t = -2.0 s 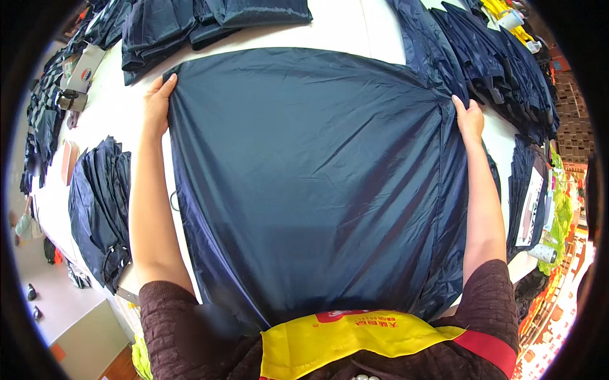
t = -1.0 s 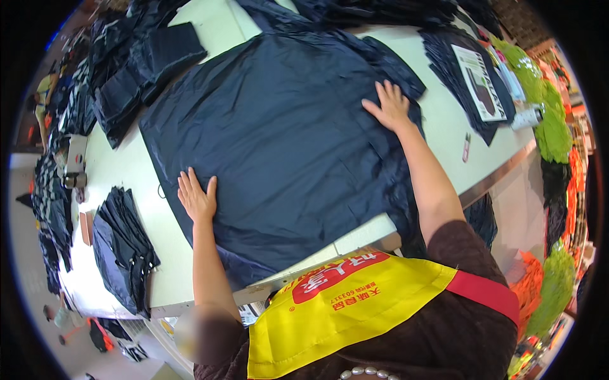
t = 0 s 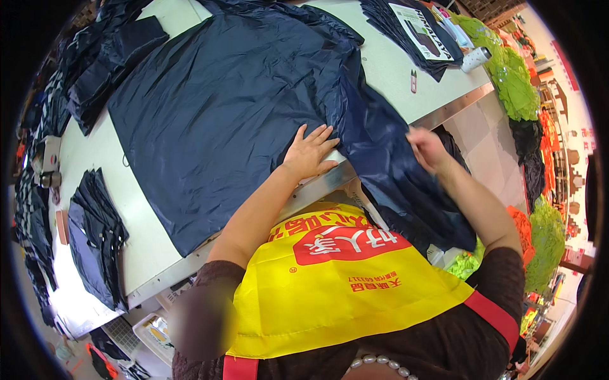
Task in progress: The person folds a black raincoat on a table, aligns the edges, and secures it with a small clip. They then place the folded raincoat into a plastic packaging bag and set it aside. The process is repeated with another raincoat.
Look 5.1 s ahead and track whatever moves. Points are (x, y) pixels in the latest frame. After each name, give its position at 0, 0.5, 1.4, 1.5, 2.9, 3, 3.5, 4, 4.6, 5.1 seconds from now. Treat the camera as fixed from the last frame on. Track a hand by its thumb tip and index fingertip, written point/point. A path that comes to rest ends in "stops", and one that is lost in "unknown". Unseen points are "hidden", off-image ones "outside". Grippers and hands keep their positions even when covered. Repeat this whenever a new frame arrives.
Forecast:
dark navy raincoat jacket: (247, 114) (230, 117) (239, 113) (237, 114) (216, 130) (218, 128) (235, 151) (243, 153) (240, 118) (244, 102)
left hand: (337, 163)/(336, 139) (212, 212)/(191, 203) (159, 245)/(159, 238) (153, 239)/(155, 236) (219, 246)/(184, 229) (214, 243)/(180, 228) (171, 264)/(154, 254) (230, 225)/(204, 210) (206, 162)/(195, 159) (192, 102)/(173, 103)
right hand: (402, 135)/(407, 145) (306, 149)/(303, 124) (330, 98)/(328, 86) (332, 81)/(333, 69) (327, 140)/(308, 136) (327, 136)/(310, 132) (344, 133)/(342, 128) (324, 178)/(308, 151) (282, 128)/(284, 118) (266, 32)/(282, 27)

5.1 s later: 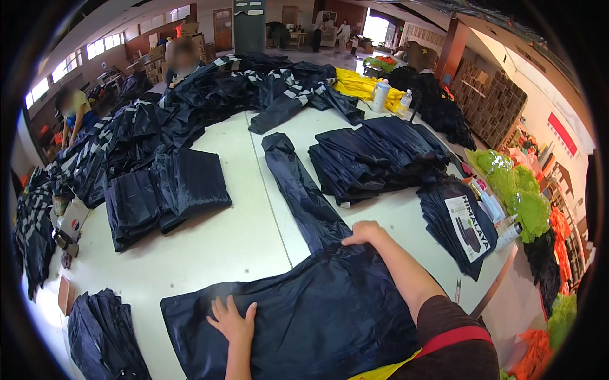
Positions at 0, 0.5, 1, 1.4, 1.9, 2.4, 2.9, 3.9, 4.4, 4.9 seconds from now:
dark navy raincoat jacket: (309, 318) (302, 319) (305, 339) (302, 337) (297, 344) (297, 336) (283, 347) outside outside (299, 379)
left hand: (257, 306)/(235, 296) (349, 288)/(327, 257) (333, 321)/(324, 300) (206, 335)/(200, 333) (206, 354)/(192, 338) (174, 297)/(167, 301) (166, 312)/(161, 299) outside outside outside
right hand: (339, 238)/(352, 229) (334, 176)/(328, 173) (299, 308)/(282, 289) (365, 267)/(357, 259) (373, 274)/(359, 255) (314, 278)/(319, 248) (342, 264)/(338, 256) outside outside/(325, 378) outside

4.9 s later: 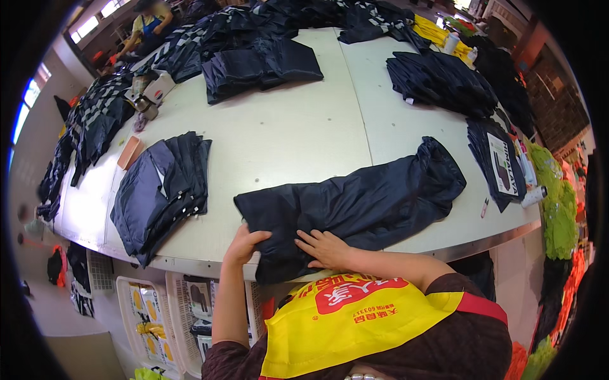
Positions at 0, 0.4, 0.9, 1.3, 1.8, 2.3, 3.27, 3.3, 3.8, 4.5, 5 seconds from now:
dark navy raincoat jacket: (352, 209) (370, 198) (357, 199) (361, 198) (376, 214) (374, 214) (399, 211) (399, 211) (404, 200) (351, 188) (341, 197)
folded dark navy rain pants: (290, 62) (290, 62) (295, 60) (335, 103) (365, 152) (369, 127) (339, 206) (340, 206) (343, 205) hidden hidden
left hand: (272, 230)/(274, 221) (339, 200)/(329, 201) (348, 214)/(334, 215) (346, 208)/(334, 208) (343, 202)/(331, 203) (361, 231)/(346, 205) (353, 227)/(348, 199) (354, 227)/(348, 199) (367, 224)/(354, 195) (381, 282)/(385, 273) (347, 227)/(349, 195)
right hand: (310, 264)/(298, 243) (329, 276)/(328, 271) (304, 75)/(304, 66) (318, 129)/(315, 120) (389, 155)/(400, 139) (399, 128)/(392, 113) (411, 177)/(417, 166) (427, 179)/(436, 170) (473, 165)/(462, 163) (333, 241)/(332, 230) (386, 244)/(379, 239)

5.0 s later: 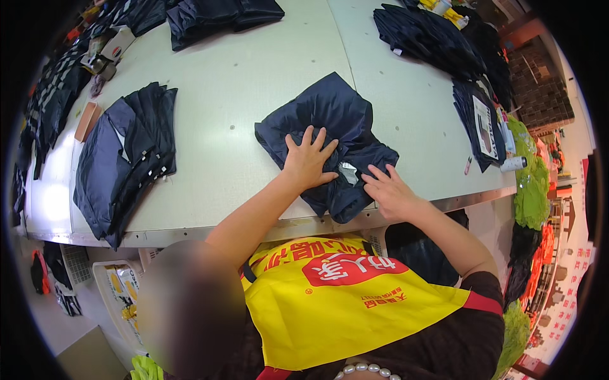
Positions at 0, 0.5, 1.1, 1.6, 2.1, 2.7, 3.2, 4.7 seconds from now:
dark navy raincoat jacket: (328, 142) (323, 145) (328, 151) (338, 155) (409, 142) (406, 149) (324, 183) (362, 171)
dark navy packaging pouch: (114, 169) (114, 169) (114, 169) (114, 169) (117, 163) (278, 148) (248, 139) (324, 111)
left hand: (335, 176)/(337, 141) (313, 189)/(320, 159) (321, 179)/(322, 169) (333, 158)/(332, 151) (167, 137)/(162, 137) (307, 184)/(300, 171) (254, 172)/(252, 170) (316, 217)/(309, 213)
right hand: (378, 195)/(371, 189) (341, 137)/(357, 114) (332, 134)/(346, 124) (347, 182)/(344, 125) (407, 143)/(410, 120) (403, 150)/(407, 122) (357, 197)/(329, 151) (338, 117)/(324, 108)

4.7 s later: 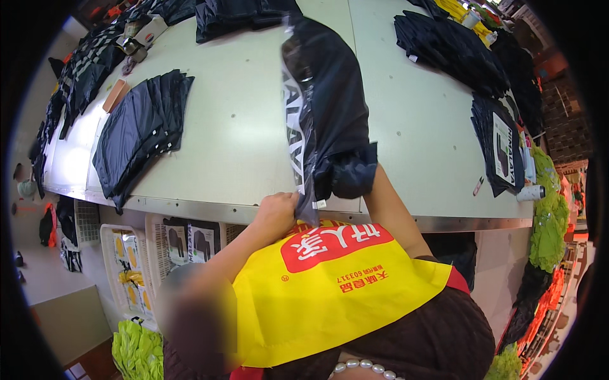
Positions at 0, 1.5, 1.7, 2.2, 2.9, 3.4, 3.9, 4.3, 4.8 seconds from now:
dark navy raincoat jacket: (350, 171) (304, 145) (304, 142) (309, 142) (310, 142) hidden hidden hidden hidden
dark navy packaging pouch: (325, 109) (322, 111) (323, 111) (325, 115) (326, 111) (327, 108) (313, 106) (316, 111) (324, 103)
left hand: (297, 210)/(291, 205) (495, 341)/(501, 328) outside (225, 250)/(215, 226) (308, 110)/(304, 86) (330, 125)/(328, 121) (335, 110)/(326, 109) (339, 121)/(338, 118) (333, 110)/(332, 106)
right hand: (328, 113)/(320, 105) (337, 164)/(318, 136) (336, 168)/(318, 137) (332, 173)/(320, 137) (340, 164)/(321, 140) (335, 157)/(325, 145) (327, 135)/(320, 126) (311, 116)/(311, 112) (310, 103)/(310, 99)

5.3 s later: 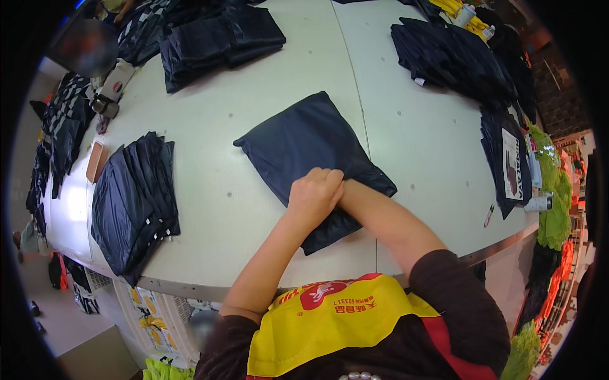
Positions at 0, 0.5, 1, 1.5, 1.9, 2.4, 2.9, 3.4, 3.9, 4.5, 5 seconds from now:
dark navy raincoat jacket: hidden (327, 200) hidden hidden hidden hidden hidden hidden hidden hidden (324, 184)
dark navy packaging pouch: (312, 163) (322, 162) (329, 161) (330, 159) (331, 166) (330, 174) (332, 171) (335, 169) (333, 176) (333, 171) (338, 176)
left hand: (340, 182)/(341, 177) (296, 187)/(300, 168) (269, 192)/(260, 184) (320, 204)/(321, 210) (323, 212)/(327, 218) (320, 223)/(321, 231) (325, 215)/(320, 214) (321, 216)/(318, 200) (311, 229)/(305, 221) (345, 236)/(327, 230) (358, 225)/(351, 219)
right hand: (308, 170)/(308, 161) (326, 188)/(328, 180) (331, 191)/(313, 176) (331, 196)/(312, 181) (318, 204)/(317, 175) (326, 206)/(308, 196) (338, 195)/(313, 165) (336, 194)/(319, 157) (315, 214)/(297, 197) (306, 212)/(294, 199) (389, 208)/(383, 187)

